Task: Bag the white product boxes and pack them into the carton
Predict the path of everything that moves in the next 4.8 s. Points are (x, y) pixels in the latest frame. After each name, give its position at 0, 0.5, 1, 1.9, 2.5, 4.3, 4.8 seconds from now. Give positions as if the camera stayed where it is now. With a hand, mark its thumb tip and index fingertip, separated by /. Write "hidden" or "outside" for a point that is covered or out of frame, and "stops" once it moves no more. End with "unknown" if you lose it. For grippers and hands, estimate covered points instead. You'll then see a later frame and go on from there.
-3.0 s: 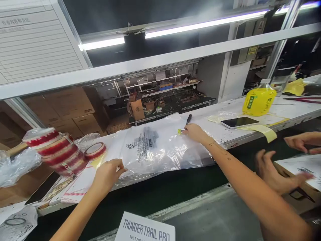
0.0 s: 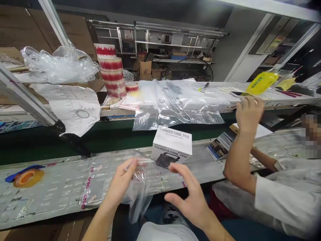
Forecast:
white Thunder Trail Pro box: (172, 147) (172, 147) (172, 147) (172, 147) (172, 147) (139, 168) (144, 163)
clear plastic bag: (136, 189) (128, 197) (122, 177) (172, 184) (213, 161) (136, 154) (137, 157)
left hand: (141, 160)/(146, 162) (115, 176)/(117, 168) (96, 161)/(92, 163) (151, 189)/(150, 187) (214, 173)/(218, 178) (122, 168)/(122, 168) unknown
right hand: (162, 192)/(163, 169) (152, 168)/(154, 169) (160, 162)/(159, 165) (204, 173)/(199, 179) (194, 124)/(192, 127) (154, 153)/(159, 157) unknown

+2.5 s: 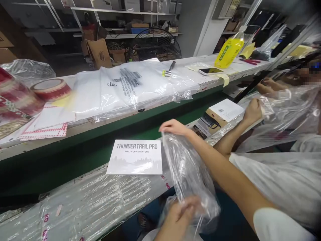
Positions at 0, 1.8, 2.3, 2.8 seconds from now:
white Thunder Trail Pro box: (135, 158) (102, 205) (105, 202) (109, 199)
clear plastic bag: (188, 181) (94, 192) (85, 211) outside
left hand: (191, 202)/(197, 197) (67, 232)/(75, 222) unknown
right hand: (161, 129)/(160, 133) (119, 182)/(129, 180) unknown

